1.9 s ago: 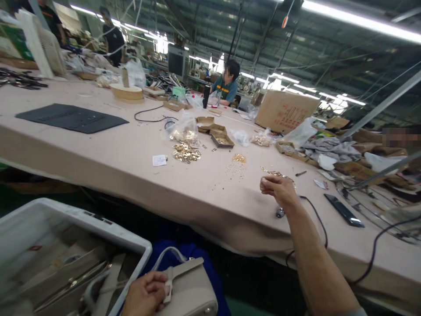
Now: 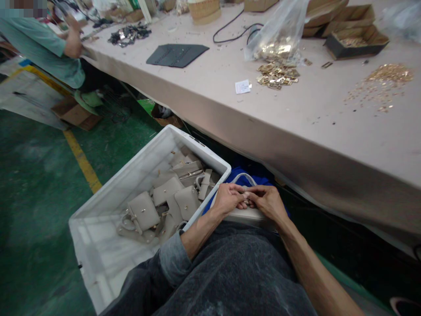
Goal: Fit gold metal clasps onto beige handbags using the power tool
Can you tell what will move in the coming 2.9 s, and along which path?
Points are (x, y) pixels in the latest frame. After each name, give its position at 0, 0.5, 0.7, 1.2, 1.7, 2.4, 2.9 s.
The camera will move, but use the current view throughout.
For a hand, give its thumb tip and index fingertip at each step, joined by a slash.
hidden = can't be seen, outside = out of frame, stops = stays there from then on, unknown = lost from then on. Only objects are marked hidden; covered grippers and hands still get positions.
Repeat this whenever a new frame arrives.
beige handbag: (245, 212) (242, 211) (243, 211) (248, 212) (251, 213) stops
gold metal clasp: (247, 197) (246, 196) (248, 196) (250, 197) (253, 195) (256, 192) (258, 190)
left hand: (252, 196)/(246, 192) (248, 191)/(246, 193) (252, 196)/(250, 193) (250, 194)/(255, 195) (250, 192)/(253, 199) (252, 192)/(251, 203) (260, 191)/(263, 194)
right hand: (245, 193)/(245, 193) (249, 195)/(244, 197) (252, 195)/(246, 197) (252, 196)/(248, 198) (256, 194)/(255, 200) (256, 188)/(261, 201) (264, 182)/(267, 195)

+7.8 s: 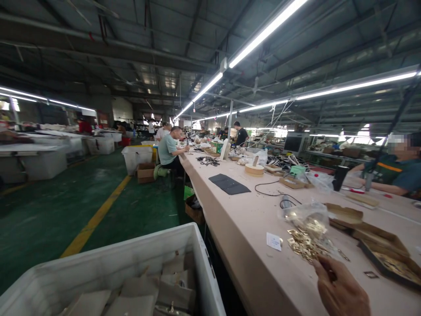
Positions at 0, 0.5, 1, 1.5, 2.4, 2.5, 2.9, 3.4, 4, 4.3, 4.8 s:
gold clasp backing plate: (314, 258) outside outside outside outside outside outside outside outside outside outside

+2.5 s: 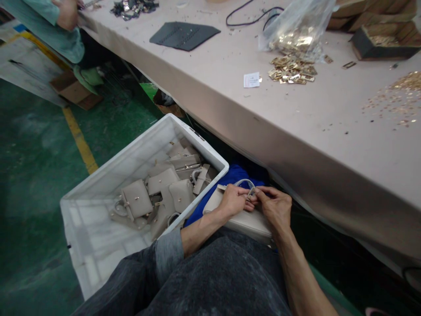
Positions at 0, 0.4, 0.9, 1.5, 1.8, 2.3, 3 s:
beige handbag: (245, 219) (245, 220) (244, 219) (244, 219) (244, 219) (243, 220) (250, 211)
left hand: (254, 198)/(259, 196) (249, 198)/(259, 195) (250, 197)/(257, 193) (249, 197)/(257, 195) (252, 196)/(255, 193) (251, 196)/(253, 194) (252, 192)/(250, 193)
right hand: (255, 188)/(256, 189) (255, 189)/(255, 189) (254, 188)/(254, 186) (253, 188)/(254, 187) (252, 189)/(252, 186) (251, 189)/(251, 187) (294, 180)/(294, 172)

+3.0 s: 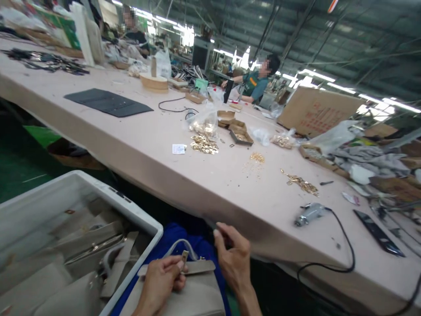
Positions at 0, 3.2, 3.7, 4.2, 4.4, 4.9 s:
beige handbag: (187, 291) hidden (195, 279) (188, 306) (185, 311) (185, 310)
grey corded electric screwdriver: (309, 214) hidden (299, 184) (251, 239) (222, 261) (215, 259)

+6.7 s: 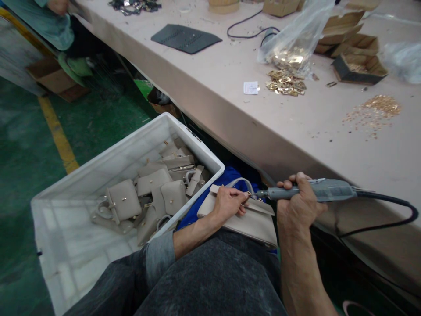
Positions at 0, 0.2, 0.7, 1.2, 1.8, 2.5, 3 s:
grey corded electric screwdriver: (310, 191) (311, 192) (311, 193) (311, 193) (302, 195) (288, 186) (269, 185)
left hand: (251, 193)/(249, 199) (250, 193)/(249, 199) (249, 194)/(249, 200) (249, 194)/(249, 200) (248, 196)/(249, 201) (247, 199)/(249, 202) (245, 200)/(248, 205)
right hand: (299, 174)/(303, 180) (299, 175)/(304, 181) (298, 176)/(303, 181) (299, 176)/(304, 181) (277, 172)/(282, 180) (256, 177)/(261, 181) (242, 184)/(249, 184)

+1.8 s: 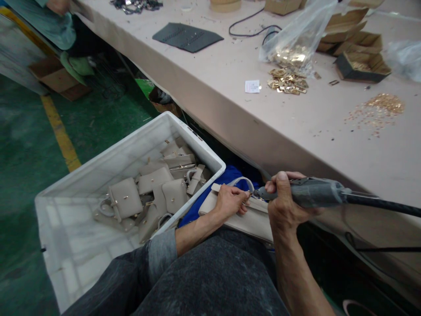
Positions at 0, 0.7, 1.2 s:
grey corded electric screwdriver: (304, 192) (289, 183) (270, 182)
right hand: (279, 170)/(283, 178) (257, 174)/(262, 179) (244, 182)/(251, 182)

